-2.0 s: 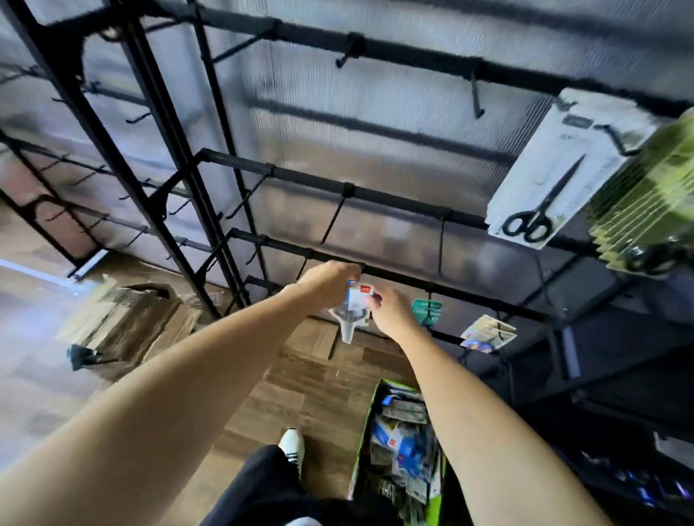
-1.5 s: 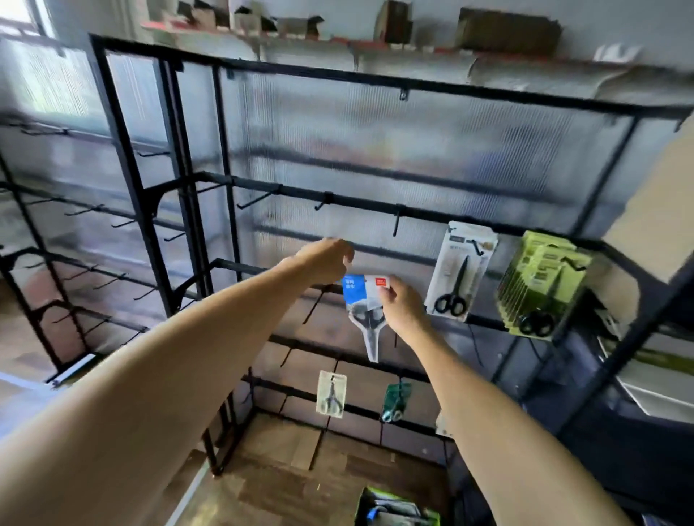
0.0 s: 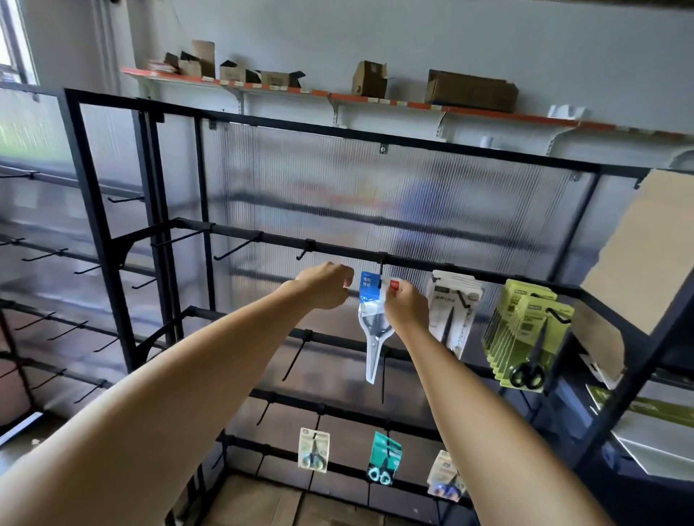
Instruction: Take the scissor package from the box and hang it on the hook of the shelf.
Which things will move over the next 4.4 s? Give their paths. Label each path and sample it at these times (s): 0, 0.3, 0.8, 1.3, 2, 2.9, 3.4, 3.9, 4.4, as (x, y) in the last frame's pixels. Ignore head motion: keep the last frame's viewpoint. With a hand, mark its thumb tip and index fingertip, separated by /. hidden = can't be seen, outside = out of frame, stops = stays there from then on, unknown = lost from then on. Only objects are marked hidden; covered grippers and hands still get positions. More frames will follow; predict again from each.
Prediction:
blue-and-white shaped scissors package: (375, 319) (377, 302) (377, 291) stops
blue-and-white shaped scissors package: hidden hidden hidden hidden outside outside outside outside (461, 517)
left hand: (345, 283)/(346, 281) (357, 280)/(352, 280) (369, 355)/(369, 353) (378, 494)/(374, 498) outside outside outside outside (450, 505)/(456, 502)
right hand: (394, 285)/(390, 292) (393, 274)/(392, 283) (395, 355)/(392, 353) (409, 508)/(406, 504) outside outside outside outside outside

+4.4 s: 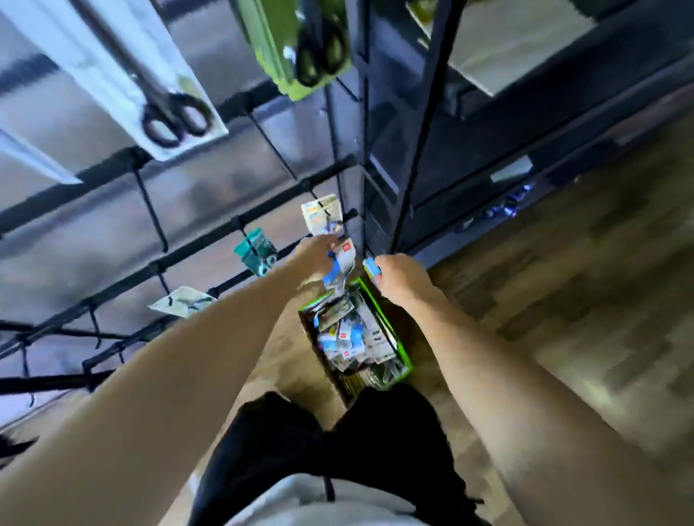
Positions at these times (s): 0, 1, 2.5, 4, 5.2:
blue scissors package with yellow sticker: (372, 269) (64, 266) outside outside outside
blue-and-white shaped scissors package: (340, 265) outside outside outside outside
left hand: (327, 262)/(332, 252) outside outside outside outside
right hand: (380, 274)/(379, 264) (33, 192)/(39, 187) outside outside outside

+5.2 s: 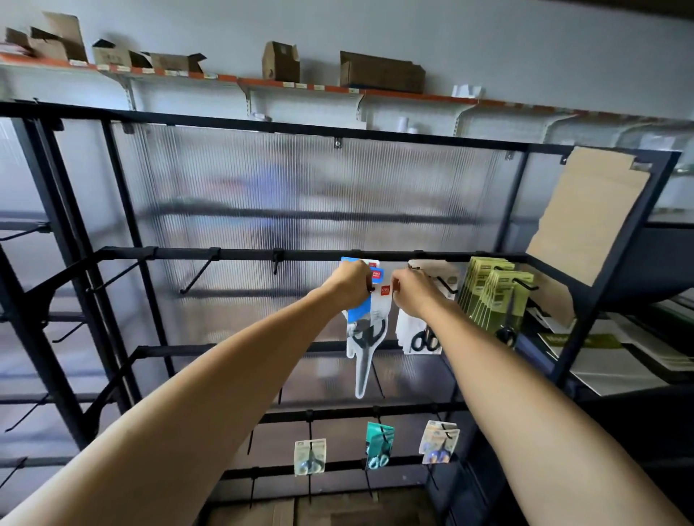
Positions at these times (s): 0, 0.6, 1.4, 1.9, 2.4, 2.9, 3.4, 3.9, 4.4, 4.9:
blue-and-white shaped scissors package: (367, 328) (359, 301) stops
left hand: (362, 284)/(363, 286) (341, 271)/(342, 270) (388, 400)/(386, 395) (485, 446)/(483, 443) (513, 488)/(505, 487) outside outside outside outside outside
right hand: (401, 289)/(395, 296) (392, 298)/(389, 295) (413, 409)/(412, 398) (507, 460)/(509, 455) outside outside outside outside outside outside

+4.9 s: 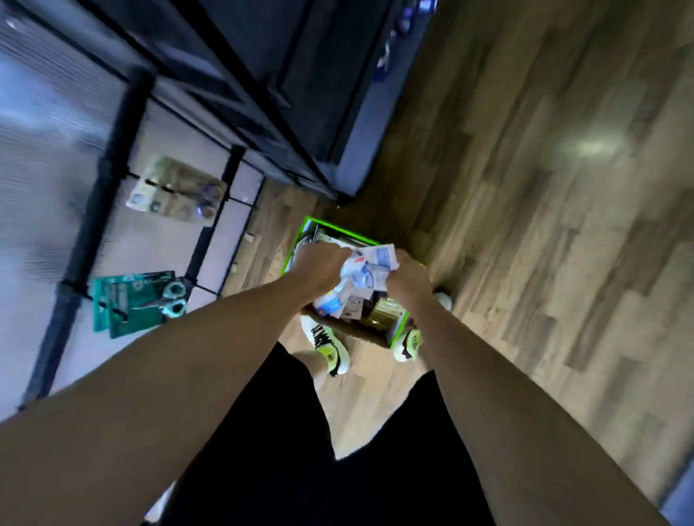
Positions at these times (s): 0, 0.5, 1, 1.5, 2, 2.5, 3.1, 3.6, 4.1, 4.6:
blue-and-white shaped scissors package: (351, 267) (269, 211) (54, 377) outside outside outside outside hidden hidden hidden
blue-handled scissors package: (375, 267) (339, 173) (119, 333) outside hidden outside outside hidden hidden hidden
left hand: (339, 266)/(346, 255) (228, 227)/(236, 213) outside outside unknown
right hand: (389, 273)/(390, 259) (384, 177)/(367, 142) (159, 282)/(50, 291) outside unknown

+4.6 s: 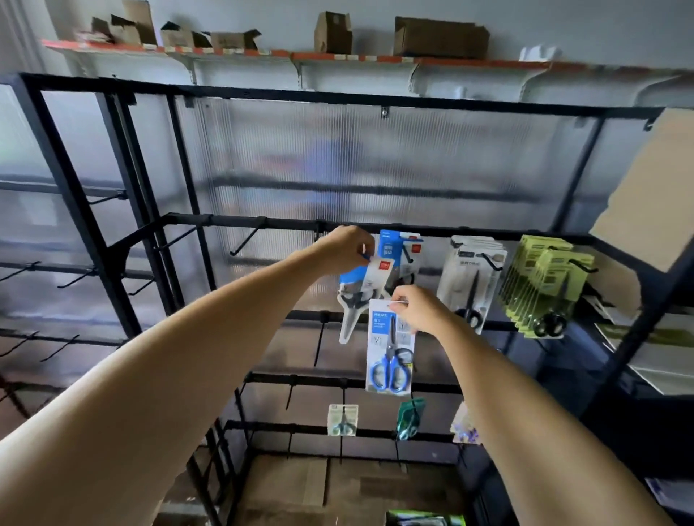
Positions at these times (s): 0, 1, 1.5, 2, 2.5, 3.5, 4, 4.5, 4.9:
blue-and-white shaped scissors package: (360, 295) (399, 281) (393, 277) (397, 308) stops
blue-handled scissors package: (390, 348) (421, 344) (402, 353) (335, 430) (284, 470) (287, 437) (289, 411) stops
left hand: (366, 260)/(368, 260) (394, 254)/(398, 255) (386, 249)/(374, 250) (280, 375)/(285, 372) (244, 430)/(250, 429) (263, 407)/(265, 406) (271, 414)/(276, 412) (333, 481)/(341, 474) outside
right hand: (394, 302)/(396, 306) (432, 304)/(434, 309) (409, 319)/(411, 321) (330, 402)/(329, 404) (293, 437)/(287, 439) (301, 404)/(295, 412) (303, 423)/(307, 416) (365, 522)/(378, 511) outside

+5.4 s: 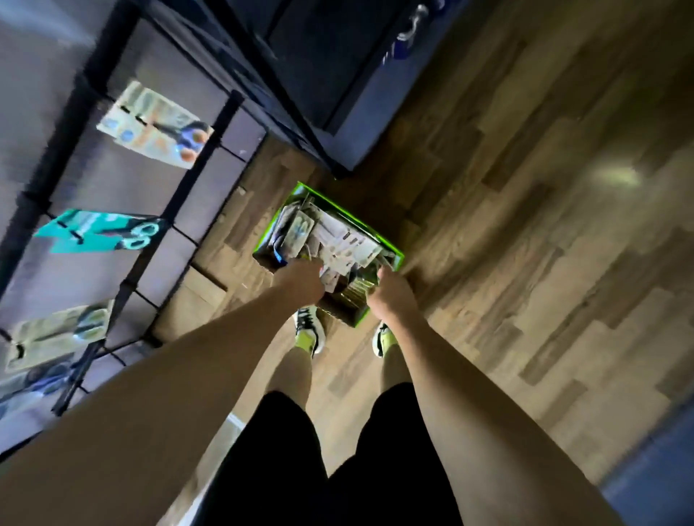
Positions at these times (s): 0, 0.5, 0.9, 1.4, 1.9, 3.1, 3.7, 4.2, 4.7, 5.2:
white package of black scissors: hidden hidden (334, 238) (339, 264) (320, 260) outside outside hidden hidden hidden
white package of black scissors: hidden (348, 251) (348, 251) (349, 275) (337, 266) outside outside hidden hidden hidden
left hand: (316, 282)/(318, 265) (319, 265)/(328, 253) (326, 250)/(342, 246) (314, 263)/(319, 259) (295, 264)/(322, 251) outside unknown
right hand: (375, 290)/(381, 270) (347, 277)/(352, 269) (350, 268)/(362, 263) (348, 281)/(351, 277) (343, 264)/(344, 258) outside unknown

